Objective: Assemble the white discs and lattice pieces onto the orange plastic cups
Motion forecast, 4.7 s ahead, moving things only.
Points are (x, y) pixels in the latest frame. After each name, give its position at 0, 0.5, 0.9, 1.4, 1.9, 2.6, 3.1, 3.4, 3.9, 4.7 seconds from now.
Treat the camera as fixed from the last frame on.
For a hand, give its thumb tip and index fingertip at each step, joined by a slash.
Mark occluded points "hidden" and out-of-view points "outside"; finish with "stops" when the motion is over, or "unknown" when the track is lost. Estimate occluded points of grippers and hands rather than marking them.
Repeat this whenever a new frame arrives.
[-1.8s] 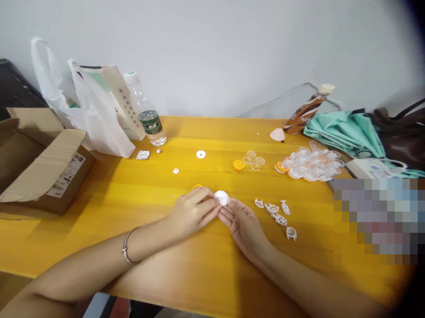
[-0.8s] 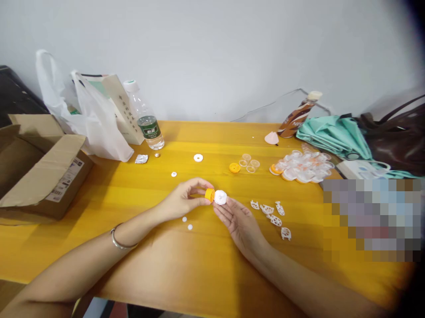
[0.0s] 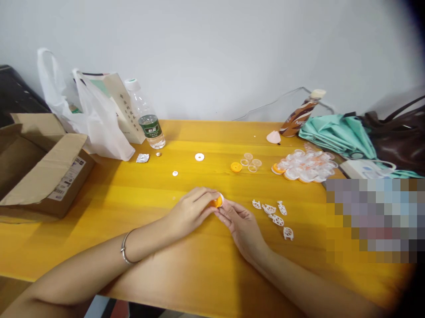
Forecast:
orange plastic cup: (218, 201) (217, 202) (215, 205) (207, 202) (212, 210) (214, 213) stops
white lattice piece: (282, 208) (282, 208) (282, 208) (282, 208) (282, 208) (267, 185) (219, 205) (218, 204) (205, 185) (216, 199)
white lattice piece: (256, 204) (256, 204) (256, 204) (256, 204) (256, 204) (256, 204) (256, 204) (256, 204) (257, 204) (227, 198)
left hand: (216, 208)/(221, 199) (216, 209)/(220, 200) (219, 212)/(224, 197) (211, 209)/(215, 197) (219, 223)/(220, 204) (221, 225)/(222, 198) (218, 210)/(221, 203) (217, 205)/(215, 205) (206, 189)/(204, 187) (212, 201)/(210, 197)
right hand: (225, 204)/(221, 200) (223, 206)/(220, 201) (221, 205)/(219, 204) (237, 191)/(240, 184) (277, 202)/(275, 198) (263, 182)/(264, 181) (219, 203)/(222, 201) (217, 202)/(221, 201) (257, 209)/(258, 204) (227, 204)/(224, 194)

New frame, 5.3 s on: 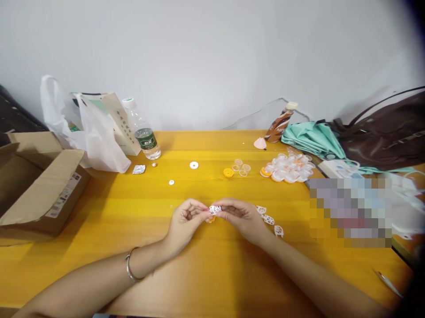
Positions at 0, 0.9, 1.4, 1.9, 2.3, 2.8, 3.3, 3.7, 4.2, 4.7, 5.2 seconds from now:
white lattice piece: (213, 209) (215, 209) (212, 202) (207, 196) (208, 197) (207, 197) (208, 197) (208, 197) (209, 197) (209, 200) (208, 202)
white lattice piece: (217, 209) (218, 208) (213, 202) (208, 196) (208, 197) (208, 197) (209, 197) (209, 197) (209, 197) hidden hidden
white lattice piece: (262, 210) (262, 210) (262, 210) (256, 210) (253, 212) (247, 206) (244, 200) (244, 196) (243, 195) (213, 196) (211, 202)
left hand: (211, 211)/(206, 210) (211, 215)/(212, 213) (209, 209)/(209, 207) (205, 203)/(203, 199) (205, 204)/(204, 201) (204, 203)/(204, 200) (206, 203)/(204, 200) (206, 203)/(205, 200) (206, 203)/(205, 201) (208, 204)/(207, 203) (208, 204)/(208, 204)
right hand: (217, 213)/(213, 207) (219, 211)/(215, 206) (247, 188)/(248, 190) (256, 208)/(258, 210) (248, 200)/(252, 201) (244, 201)/(248, 204) (242, 198)/(240, 198) (242, 198)/(241, 198) (241, 196)/(238, 194) (216, 200)/(205, 186) (216, 203)/(205, 203)

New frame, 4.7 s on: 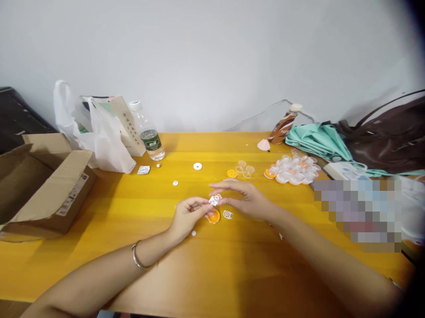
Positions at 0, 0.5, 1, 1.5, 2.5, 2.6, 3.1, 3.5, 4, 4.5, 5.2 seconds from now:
orange plastic cup: (213, 216) (213, 216) (213, 216) (213, 216) (213, 216) (211, 217) (209, 213) (212, 206) (222, 216) (219, 222) (220, 218)
white lattice piece: (213, 201) (213, 203) (214, 204) (216, 198) hidden hidden (211, 212) (210, 199) (222, 208) (219, 216) (219, 211)
clear plastic dome cap: hidden hidden hidden hidden hidden hidden hidden (241, 165) (241, 165) (238, 162) (218, 203)
left hand: (212, 205)/(211, 204) (212, 205)/(212, 205) (211, 205)/(212, 205) (206, 201)/(209, 199) (217, 223)/(212, 214) (217, 222)/(210, 215) (214, 220)/(211, 212) (216, 213)/(209, 192) (223, 170)/(226, 162) (243, 156)/(243, 155) (222, 210)/(227, 201)
right hand: (220, 201)/(210, 187) (221, 204)/(209, 204) (218, 204)/(211, 206) (216, 201)/(215, 199) (221, 214)/(216, 224) (218, 215)/(213, 225) (213, 214)/(205, 214) (217, 207)/(215, 197) (225, 215)/(220, 207) (217, 232)/(216, 212) (215, 222)/(214, 211)

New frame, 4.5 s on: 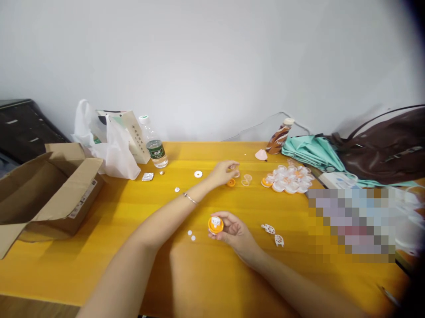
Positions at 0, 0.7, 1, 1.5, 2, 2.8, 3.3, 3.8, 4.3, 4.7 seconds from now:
white round plastic base: hidden hidden hidden hidden (214, 235) (216, 232) (215, 232) (218, 231) (220, 224) (223, 218)
orange plastic cup: (216, 226) (216, 222) (216, 222) (215, 226) (214, 227) (215, 226) (215, 226) (217, 226) (220, 218) (222, 214)
white lattice piece: (216, 221) (217, 217) (215, 217) (214, 219) (213, 220) (214, 217) (214, 218) (217, 217) (217, 209) (218, 205)
clear plastic dome cap: (235, 171) (215, 208) (214, 212) (213, 214) (212, 218) (213, 214) (213, 216) (216, 213) (218, 207) (218, 204)
left hand: (239, 166)/(240, 165) (218, 215)/(223, 206) (219, 218)/(221, 211) (214, 218)/(220, 200) (212, 226)/(226, 218) (211, 219)/(224, 210) (213, 208)/(213, 210) (219, 213)/(223, 208) (219, 221)/(226, 215) (223, 214)/(224, 215)
right hand: (214, 235)/(213, 217) (212, 227)/(211, 217) (212, 228)/(210, 218) (212, 227)/(211, 225) (212, 229)/(210, 227) (213, 226)/(213, 228) (214, 227)/(212, 229) (221, 223)/(217, 229) (227, 217)/(217, 226) (226, 215)/(217, 221)

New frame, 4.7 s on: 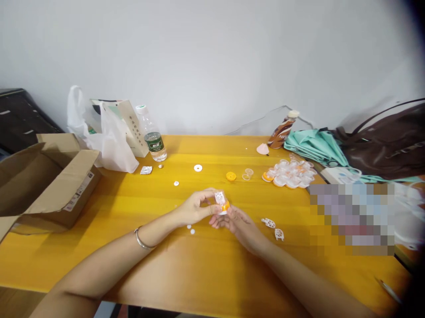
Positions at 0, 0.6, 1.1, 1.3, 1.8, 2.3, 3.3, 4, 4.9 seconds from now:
white round plastic base: (224, 212) (229, 221) (227, 209) (226, 206) hidden hidden hidden hidden hidden
orange plastic cup: (224, 208) (229, 216) (225, 204) (228, 201) hidden hidden hidden hidden hidden
white lattice piece: (220, 199) (224, 204) (225, 200) (234, 197) hidden hidden hidden hidden hidden
white lattice piece: hidden hidden (225, 216) (225, 216) (225, 216) (225, 216) (225, 213) (233, 206) (233, 207)
clear plastic dome cap: (220, 197) (224, 203) (225, 199) (234, 196) hidden hidden hidden hidden hidden
white disc with center hole: (198, 168) (198, 168) (198, 168) (198, 168) (198, 168) (198, 168) (198, 168) (198, 168) (213, 203)
left hand: (225, 208)/(226, 209) (223, 214)/(234, 210) (226, 210)/(232, 195) (226, 218)/(228, 190) (195, 219)/(205, 207) (189, 209)/(198, 200) (220, 210)/(225, 212) (177, 207)/(176, 203) (215, 210)/(219, 194)
right hand: (228, 208)/(218, 215) (237, 210)/(222, 221) (222, 208)/(220, 201) (229, 200)/(230, 197) unknown

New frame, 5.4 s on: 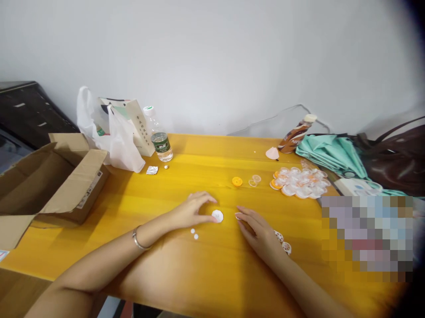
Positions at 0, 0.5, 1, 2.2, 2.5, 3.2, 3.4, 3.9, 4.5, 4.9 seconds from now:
left hand: (215, 219)/(217, 204) (182, 210)/(179, 208) (206, 210)/(209, 212) (215, 212)/(217, 210) (215, 212)/(218, 213) (216, 213)/(218, 210) (209, 215)/(216, 210) (206, 219)/(216, 213) (209, 221)/(217, 214) (209, 222)/(216, 216)
right hand: (242, 223)/(236, 217) (218, 218)/(216, 211) (219, 217)/(216, 208) (219, 219)/(217, 210) (218, 218)/(217, 210) (218, 219)/(217, 210) (218, 219)/(216, 210) (218, 219)/(214, 213) (218, 218)/(214, 213) (218, 218)/(212, 216)

